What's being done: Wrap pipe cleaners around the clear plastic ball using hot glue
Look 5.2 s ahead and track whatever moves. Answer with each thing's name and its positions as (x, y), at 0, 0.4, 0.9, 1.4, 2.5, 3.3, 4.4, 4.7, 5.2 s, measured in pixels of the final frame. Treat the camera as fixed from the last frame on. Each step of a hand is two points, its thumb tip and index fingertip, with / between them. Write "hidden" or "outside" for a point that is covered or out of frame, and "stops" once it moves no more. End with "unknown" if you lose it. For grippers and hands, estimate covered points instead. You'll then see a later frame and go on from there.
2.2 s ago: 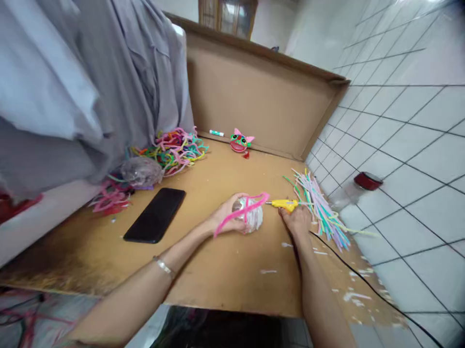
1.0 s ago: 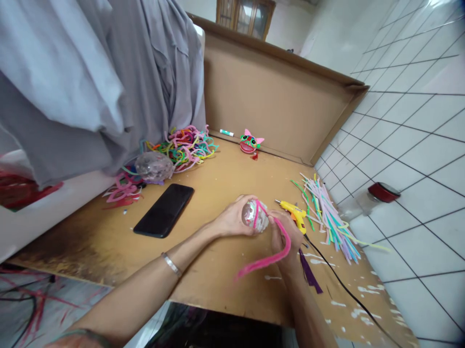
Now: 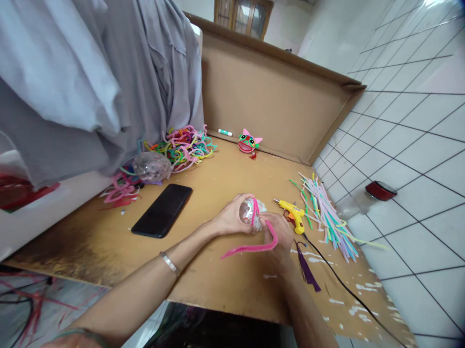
pink pipe cleaner: (275, 243) (271, 244) (265, 244) (263, 245) (262, 244) (261, 243) (227, 205) (220, 196) (225, 190)
right hand: (264, 224)/(257, 220) (263, 225)/(255, 222) (262, 224)/(253, 221) (260, 225)/(253, 222) (261, 224)/(253, 222) (261, 223)/(253, 221) (264, 220)/(259, 208) (293, 208)/(297, 205) (288, 211)/(302, 218)

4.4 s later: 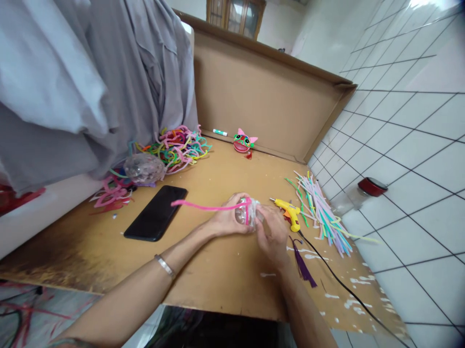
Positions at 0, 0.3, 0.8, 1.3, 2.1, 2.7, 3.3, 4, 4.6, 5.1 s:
pink pipe cleaner: (223, 205) (216, 197) (220, 190) (227, 185) (222, 192) (227, 211) (222, 202) (223, 203) (223, 203) (226, 207)
yellow hot glue gun: (289, 211) (288, 208) (288, 208) (292, 188) (279, 197) stops
right hand: (260, 219)/(255, 207) (289, 206)/(293, 204) (284, 209)/(298, 216) (289, 196)/(298, 197) (280, 205)/(286, 209) (282, 206)/(286, 210) (282, 207)/(286, 211) (284, 207)/(287, 214) stops

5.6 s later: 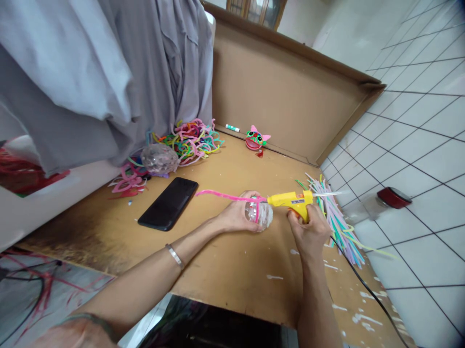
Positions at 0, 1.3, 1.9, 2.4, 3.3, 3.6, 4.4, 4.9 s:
pink pipe cleaner: (235, 198) (238, 202) (239, 204) (238, 210) (238, 210) (243, 212) (236, 212) (255, 229)
yellow hot glue gun: (293, 201) (294, 201) (294, 201) (293, 201) (293, 202) (291, 201) (295, 211) (297, 211)
left hand: (261, 230)/(262, 201) (261, 231)/(263, 200) (261, 230)/(262, 200) (260, 230)/(262, 199) (260, 230)/(262, 200) (260, 231)/(262, 199) (259, 228)/(260, 198) (258, 220)/(258, 194)
right hand: (297, 211)/(300, 219) (296, 211)/(299, 218) (294, 211)/(300, 218) (295, 212)/(301, 219) (296, 212)/(301, 220) (290, 210)/(296, 216) (293, 214)/(304, 215) (269, 212)/(276, 195)

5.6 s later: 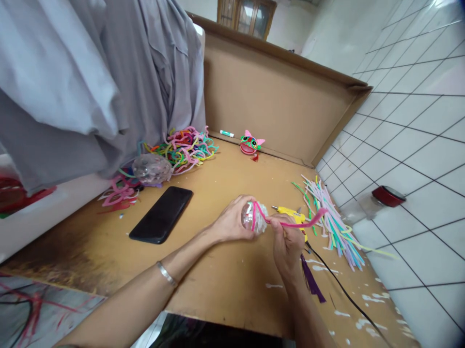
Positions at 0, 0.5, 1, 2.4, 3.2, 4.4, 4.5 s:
pink pipe cleaner: (288, 225) (287, 225) (292, 225) (280, 224) stops
right hand: (273, 219)/(263, 222) (270, 222)/(258, 224) (273, 221)/(261, 220) (264, 224)/(252, 228) stops

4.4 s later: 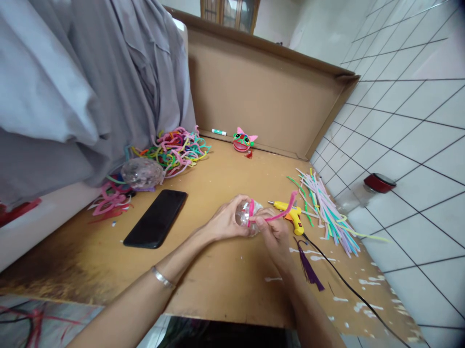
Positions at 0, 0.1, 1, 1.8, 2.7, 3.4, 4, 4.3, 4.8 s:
clear plastic ball: (248, 217) (249, 216) (248, 217) (248, 218) (248, 218) (248, 219) (252, 227) (252, 231) (254, 232)
pink pipe cleaner: (275, 218) (275, 219) (278, 217) (276, 216) (278, 214) (283, 217) (281, 201) (285, 203) (292, 207)
left hand: (251, 231)/(251, 204) (252, 231)/(251, 204) (251, 234)/(252, 206) (251, 234)/(255, 206) (251, 234)/(256, 207) (251, 231)/(257, 206) (253, 237)/(257, 209) (253, 240)/(263, 212) (253, 242)/(260, 214)
right hand: (258, 219)/(247, 223) (258, 219)/(247, 223) (258, 218)/(247, 224) (257, 219)/(247, 223) (258, 218)/(249, 223) (261, 216)/(252, 217) (259, 214)/(259, 207) (263, 214)/(256, 213) (274, 210)/(268, 207)

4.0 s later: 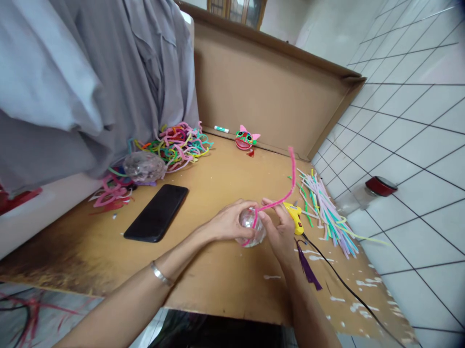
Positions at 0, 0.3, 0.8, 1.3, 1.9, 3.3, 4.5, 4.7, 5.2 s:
clear plastic ball: (252, 225) (253, 228) (254, 229) (254, 228) (250, 222) (245, 211) stops
pink pipe cleaner: (283, 200) (287, 202) (294, 206) (299, 212) (270, 195) (251, 173) (255, 180) stops
yellow hot glue gun: (294, 213) (294, 213) (294, 213) (294, 213) (294, 213) (288, 201) (284, 202) stops
left hand: (253, 234)/(258, 207) (253, 237)/(264, 210) (253, 240)/(260, 212) (254, 238)/(260, 212) (254, 227)/(254, 203) (251, 215)/(246, 193) (250, 219)/(249, 195) stops
right hand: (261, 212)/(260, 205) (265, 212)/(257, 211) (276, 209)/(269, 205) (287, 212)/(284, 209) (305, 204)/(305, 199) (279, 207)/(289, 208) (285, 211)/(287, 212) stops

